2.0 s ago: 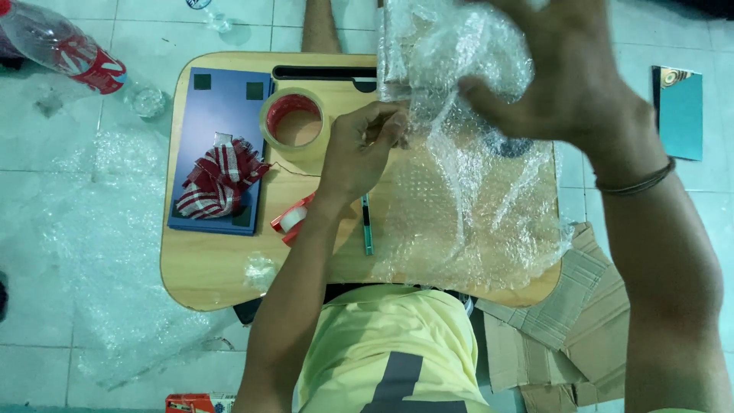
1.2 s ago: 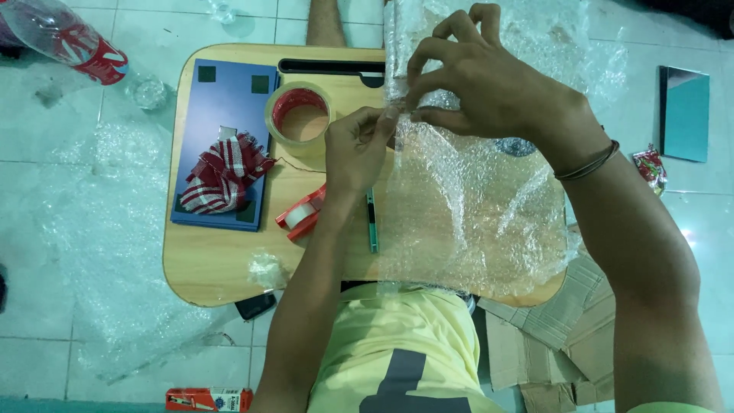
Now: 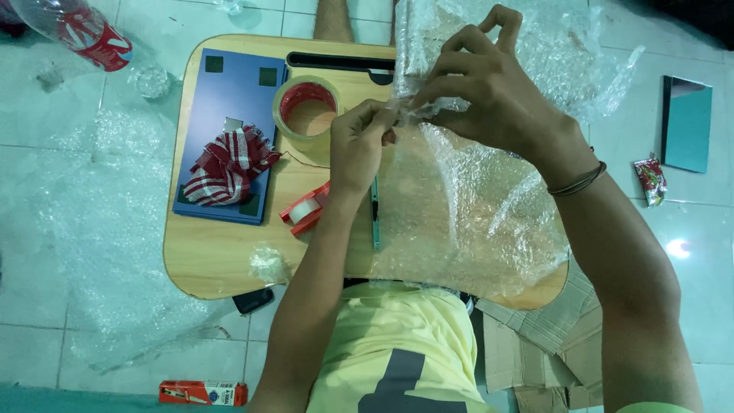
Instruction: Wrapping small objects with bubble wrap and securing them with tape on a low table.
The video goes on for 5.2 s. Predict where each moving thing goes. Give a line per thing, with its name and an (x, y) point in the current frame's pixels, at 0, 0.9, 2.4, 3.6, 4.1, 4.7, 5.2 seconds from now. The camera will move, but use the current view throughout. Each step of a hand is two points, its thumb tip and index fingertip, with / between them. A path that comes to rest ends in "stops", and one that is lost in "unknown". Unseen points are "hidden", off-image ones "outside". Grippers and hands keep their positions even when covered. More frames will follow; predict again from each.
left hand: (395, 105)/(403, 126) (376, 100)/(413, 102) (250, 205)/(255, 212) (404, 97)/(394, 110) (440, 112)/(436, 105) (429, 127)/(421, 122) (434, 136)/(415, 123)
right hand: (415, 115)/(414, 102) (417, 118)/(420, 124) (437, 117)/(441, 100) (450, 87)/(439, 56) (464, 98)/(445, 47) (454, 105)/(445, 58) (455, 111)/(449, 75)

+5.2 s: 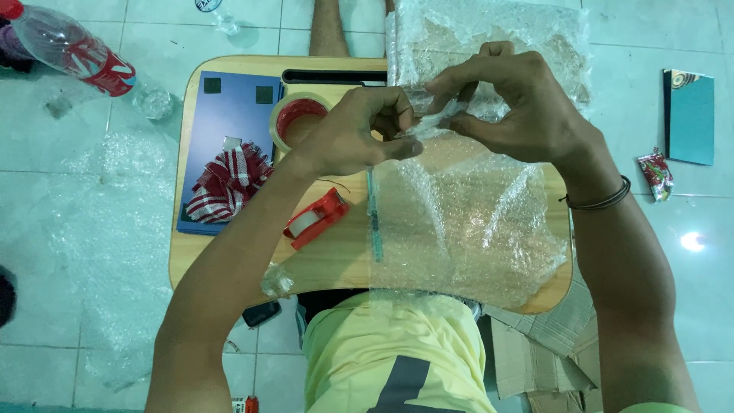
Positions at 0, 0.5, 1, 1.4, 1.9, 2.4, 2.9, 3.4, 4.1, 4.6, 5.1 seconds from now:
clear bubble wrap sheet: (470, 184) (469, 185) (472, 189) (470, 193) (464, 195) (462, 201) (461, 203) (462, 207) (463, 208) (468, 201) (465, 196)
left hand: (422, 147)/(403, 136) (431, 121)/(421, 104) (433, 114)/(429, 106) (421, 102)/(417, 120) (412, 102)/(406, 135) (435, 126)/(455, 107) (427, 124)/(437, 131) (392, 146)/(404, 151) (386, 150)/(397, 151) (332, 182)/(325, 187) (271, 272)/(253, 284)
right hand: (441, 122)/(432, 89) (438, 123)/(434, 87) (435, 122)/(438, 105) (431, 118)/(434, 111) (431, 121)/(434, 127) (453, 122)/(462, 130) (447, 129)/(455, 131) (448, 138)/(451, 142) (448, 148)/(455, 148) (483, 102)/(494, 97) (472, 91)/(487, 89)

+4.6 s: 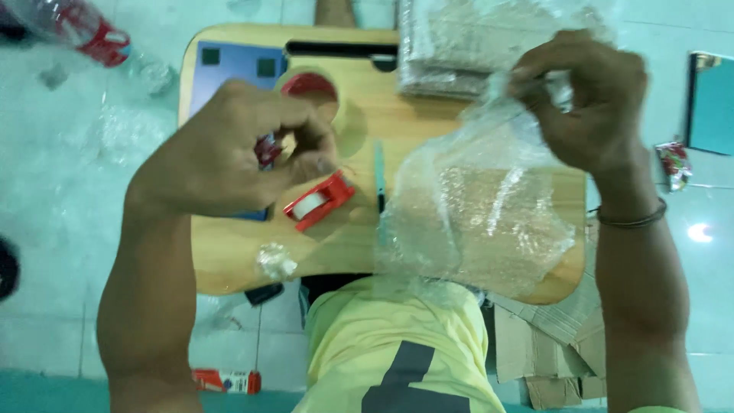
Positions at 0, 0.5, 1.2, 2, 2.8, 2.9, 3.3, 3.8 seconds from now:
clear bubble wrap sheet: (482, 189) (478, 183) (488, 173) (478, 182) (473, 210) (473, 211) (484, 212) (484, 208)
left hand: (336, 167)/(329, 171) (271, 256)/(252, 268) (438, 115)/(433, 108) (447, 94)/(445, 116) (461, 116)/(463, 119) (448, 115)/(454, 121) (429, 62)/(432, 70) outside/(416, 21)
right hand: (505, 80)/(518, 75) (492, 68)/(510, 65) (490, 71)/(508, 65) (486, 145)/(504, 138) (455, 131)/(463, 134) (457, 132)/(466, 136) (470, 133)/(478, 138) (465, 134)/(475, 138)

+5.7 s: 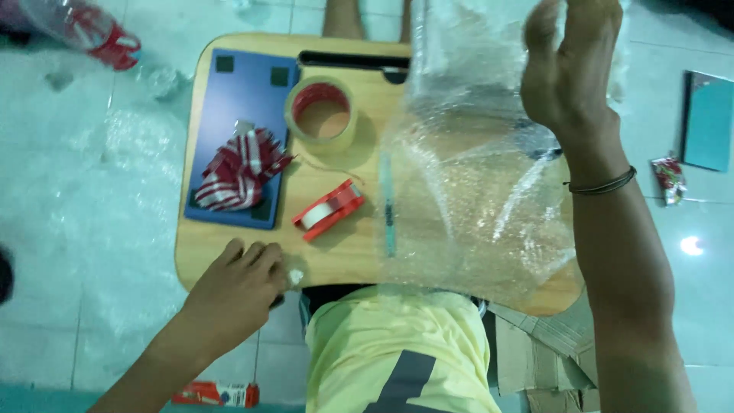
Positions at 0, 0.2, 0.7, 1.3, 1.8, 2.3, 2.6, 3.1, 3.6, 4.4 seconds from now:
clear bubble wrap sheet: (482, 166) (493, 164) (491, 176) (500, 176) (508, 189) (502, 190) (508, 191) stops
left hand: (264, 284)/(272, 281) (281, 285)/(277, 274) (497, 82)/outside (527, 67)/outside (591, 64)/(566, 79) (555, 39)/(531, 63) (595, 61)/(573, 81) (559, 76)/(571, 93) (529, 85)/(548, 98) (548, 104)/(540, 79)
right hand: (574, 4)/(560, 41) (629, 19)/(612, 30) (564, 89)/(568, 79) (579, 90)/(614, 61) (568, 92)/(584, 84) (555, 106)/(569, 97) (532, 109)/(561, 93) (546, 101)/(560, 116) (548, 77)/(550, 84) (551, 89)/(568, 92)

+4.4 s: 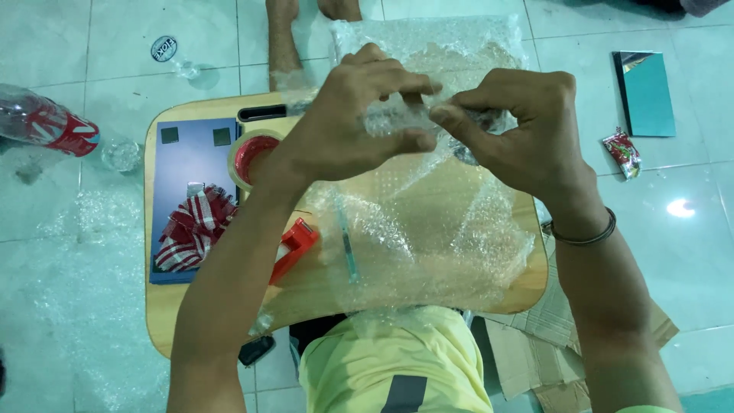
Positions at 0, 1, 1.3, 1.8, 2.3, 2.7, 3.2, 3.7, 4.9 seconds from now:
clear bubble wrap sheet: (424, 206) (423, 206) (424, 206) (426, 209) (425, 208) (430, 208) (434, 209) (427, 212) (412, 215)
left hand: (430, 126)/(423, 105) (467, 99)/(449, 100) (450, 86)/(448, 92) (457, 88)/(458, 99) (466, 100)/(460, 93) (469, 106)/(466, 96) (460, 102)/(456, 98) (457, 101)/(458, 105) (352, 208)/(343, 204)
right hand: (433, 112)/(451, 111) (465, 73)/(476, 91) (469, 56)/(473, 80) (484, 43)/(482, 73) (472, 63)/(470, 82) (479, 63)/(469, 89) (501, 49)/(485, 71) (520, 38)/(499, 67) (438, 188)/(427, 176)

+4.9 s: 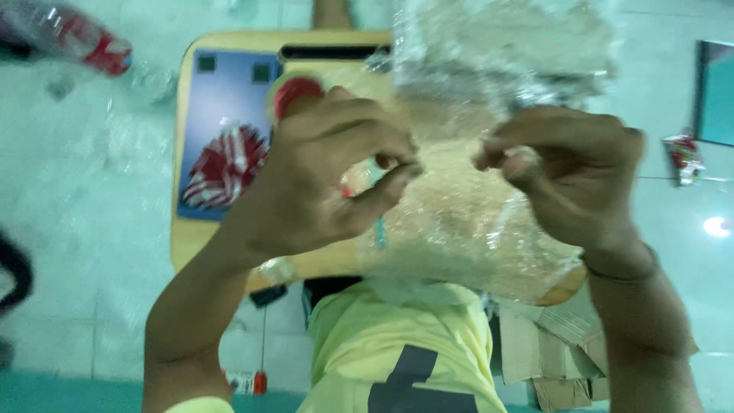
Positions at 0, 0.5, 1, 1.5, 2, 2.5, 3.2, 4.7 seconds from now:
clear bubble wrap sheet: (470, 195) (470, 195) (470, 195) (483, 184) (500, 191) (502, 188) (493, 201) (496, 210)
left hand: (415, 168)/(407, 161) (272, 270)/(276, 274) (286, 283)/(284, 261) (444, 80)/(438, 40) (566, 97)/(555, 100) (580, 88)/(532, 114) (556, 96)/(517, 131) (527, 123)/(543, 131)
right hand: (515, 160)/(502, 145) (524, 184)/(534, 173) (527, 167)/(563, 107) (570, 96)/(561, 90) (552, 107)/(553, 108) (556, 109)/(575, 108) (544, 129)/(556, 127) (559, 147)/(564, 145)

